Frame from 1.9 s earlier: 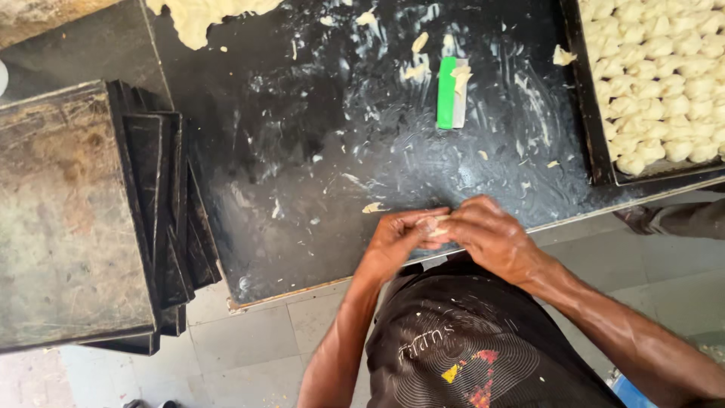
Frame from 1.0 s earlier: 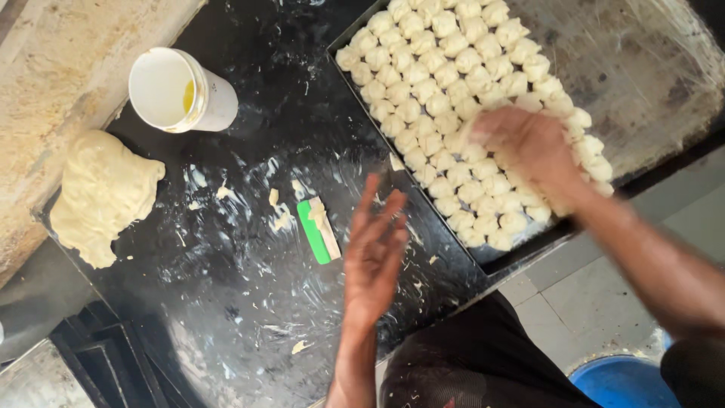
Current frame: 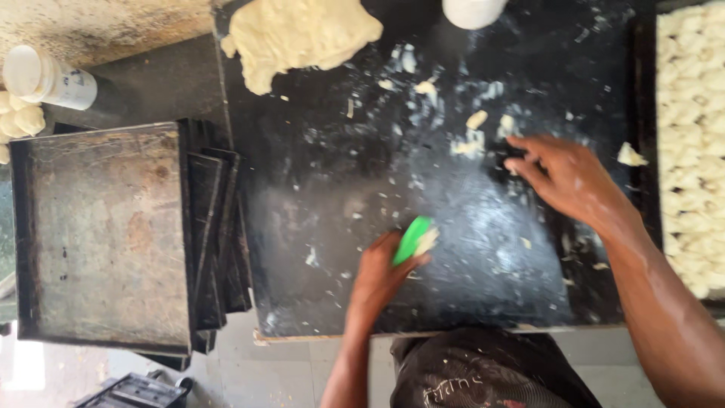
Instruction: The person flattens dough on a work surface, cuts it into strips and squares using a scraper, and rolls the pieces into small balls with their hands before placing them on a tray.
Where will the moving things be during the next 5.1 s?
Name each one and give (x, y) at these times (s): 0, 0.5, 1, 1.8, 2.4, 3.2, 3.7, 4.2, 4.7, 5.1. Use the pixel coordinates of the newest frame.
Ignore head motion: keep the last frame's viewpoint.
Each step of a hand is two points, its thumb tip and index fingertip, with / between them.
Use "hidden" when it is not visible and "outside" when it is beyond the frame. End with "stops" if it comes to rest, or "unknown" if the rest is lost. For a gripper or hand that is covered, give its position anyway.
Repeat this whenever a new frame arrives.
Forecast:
green-handled dough scraper: (416, 241) (301, 288) stops
large slab of dough: (300, 34) (300, 34) (299, 39) (405, 195) (425, 200) (434, 205) (447, 188) (451, 160) (457, 171) (454, 193)
left hand: (427, 259)/(409, 246) (265, 146)/(240, 124) (250, 18)/(227, 25) (330, 249)/(335, 222) (422, 232)/(402, 150) (378, 272)/(378, 244) (361, 196)/(358, 160) (462, 172)/(427, 111) (430, 281)/(419, 211) (409, 225)/(378, 160)
right hand: (509, 165)/(510, 137) (346, 112)/(347, 76) outside (512, 247)/(523, 207) (391, 193)/(406, 150) outside (381, 252)/(379, 202) (454, 158)/(458, 112) (425, 277)/(440, 216) (381, 216)/(384, 163)

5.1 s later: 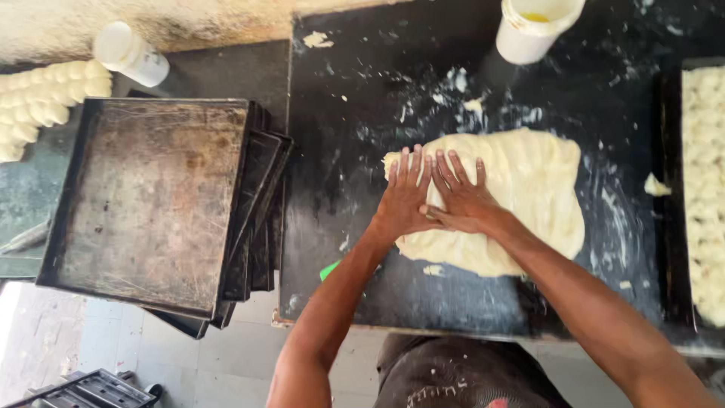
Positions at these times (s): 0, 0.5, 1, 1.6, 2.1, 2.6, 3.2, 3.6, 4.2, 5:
green-handled dough scraper: (332, 272) (332, 272) (332, 272) (315, 259) (368, 128) (371, 169) (389, 123) hidden hidden hidden
large slab of dough: (489, 201) (478, 216) (490, 199) (465, 178) stops
left hand: (447, 220)/(427, 157) (446, 222)/(415, 174) (450, 302)/(433, 241) (309, 178)/(306, 164) (331, 179)/(326, 157) (330, 178)/(324, 157) (326, 171)/(321, 150) (332, 167)/(327, 145) (332, 171)/(326, 149) (337, 171)/(332, 149)
right hand: (422, 208)/(430, 163) (484, 176)/(488, 137) (448, 299)/(446, 243) (327, 266)/(324, 245) (380, 145)/(384, 115) (383, 181)/(392, 158) (402, 132)/(411, 100) (409, 196)/(417, 171) (429, 167)/(439, 144) (464, 170)/(475, 145)

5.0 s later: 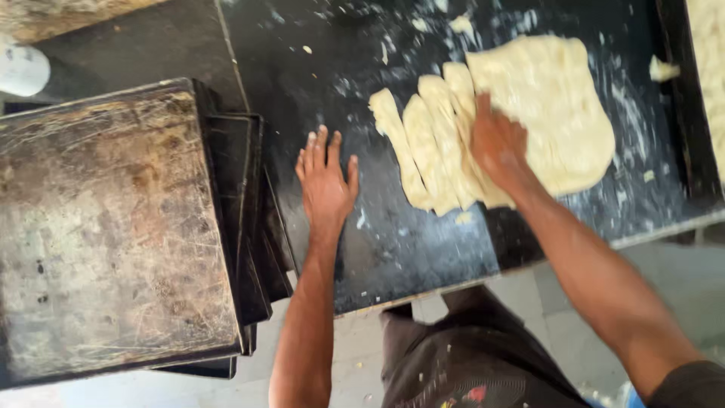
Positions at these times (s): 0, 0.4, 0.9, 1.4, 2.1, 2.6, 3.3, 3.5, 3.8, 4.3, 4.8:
green-handled dough scraper: hidden (486, 93) (505, 50) (526, 3) (531, 125) hidden hidden hidden hidden (591, 121) (642, 27)
right hand: (479, 108)/(481, 77) (496, 107)/(500, 85) (495, 91)/(504, 55) (513, 38)/(519, 9) (537, 107)/(538, 86) (543, 85)/(545, 56) (572, 5)/outside (556, 57)/(573, 19) (571, 115)/(584, 97) (592, 89)/(612, 69) (565, 0)/outside

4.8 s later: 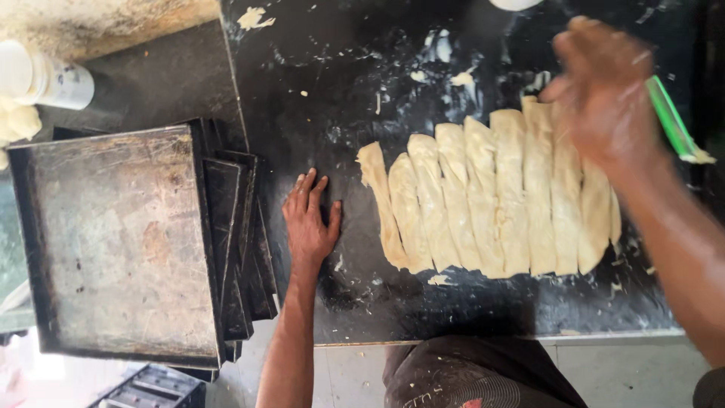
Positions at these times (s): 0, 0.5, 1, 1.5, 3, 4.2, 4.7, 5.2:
green-handled dough scraper: (669, 118) (646, 134) (646, 134) (646, 134) (646, 134) hidden (359, 293) (420, 270)
long dough strip: (433, 204) (433, 204) (442, 247) (565, 368) (474, 319) (467, 310) stops
left hand: (337, 204)/(323, 178) (337, 204)/(323, 179) (342, 229)/(307, 201) (463, 321)/(477, 295) (426, 344)/(418, 309) (345, 333)/(336, 310) (349, 335)/(345, 328) (338, 335)/(332, 326)
right hand: (557, 96)/(564, 57) (412, 160)/(434, 133) (416, 234)/(422, 213) (583, 377)/(548, 357) (493, 368)/(533, 310) unknown

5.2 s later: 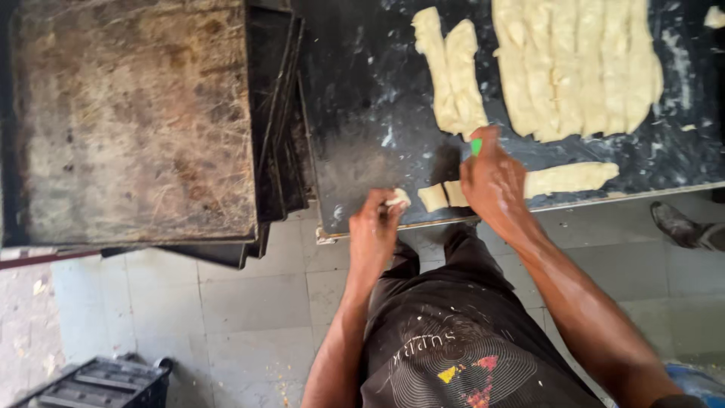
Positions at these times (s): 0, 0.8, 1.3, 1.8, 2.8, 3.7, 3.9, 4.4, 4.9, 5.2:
green-handled dough scraper: (476, 150) (597, 137) outside outside (638, 41) stops
small dough piece: (398, 201) (429, 205) (457, 216) (519, 198) (514, 150) (530, 163) (518, 163) (534, 160) outside outside
small dough piece: hidden hidden (597, 182) (597, 182) (583, 122) hidden hidden hidden hidden hidden
left hand: (401, 201)/(394, 193) (439, 204)/(424, 195) (458, 221)/(453, 201) (523, 206)/(521, 194) (517, 154)/(512, 142) (513, 188)/(525, 173) (515, 174)/(513, 142) (528, 165)/(524, 153) (686, 131)/(708, 109) outside
right hand: (465, 163)/(473, 139) (571, 153)/(591, 128) (698, 134)/outside (715, 53)/outside (627, 112)/(622, 105) (537, 184)/(539, 152) (525, 175)/(520, 164) (548, 164)/(545, 139) outside outside

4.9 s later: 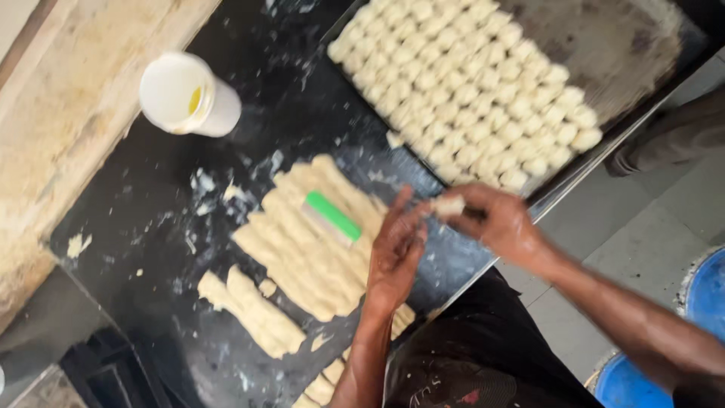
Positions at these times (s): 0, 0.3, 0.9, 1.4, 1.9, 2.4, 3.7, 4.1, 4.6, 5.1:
small dough piece: (447, 206) outside hidden hidden hidden hidden hidden hidden hidden hidden
small dough square: (407, 287) (407, 287) (407, 287) (352, 285) (381, 280) (384, 304) outside hidden hidden hidden
small dough piece: (421, 275) (421, 275) (421, 275) (399, 283) (422, 307) hidden hidden hidden hidden hidden
small dough square: (378, 322) (378, 322) (378, 322) (378, 322) (378, 322) (378, 322) (378, 322) (385, 300) (380, 317) (393, 325)
left hand: (419, 244)/(422, 216) (404, 201)/(406, 184) (422, 294)/(407, 272) (346, 291)/(348, 277) (382, 287)/(374, 273) (391, 308)/(394, 286) (378, 253)/(378, 238) (393, 318)/(393, 303) (380, 311)/(383, 295) (399, 320)/(395, 294)
right hand: (451, 214)/(451, 191) outside (475, 142)/(471, 136) (406, 302)/(399, 292) (433, 316)/(412, 305) (401, 327)/(385, 319) outside (552, 21)/(541, 13) (423, 247)/(404, 235) (411, 322)/(402, 303)

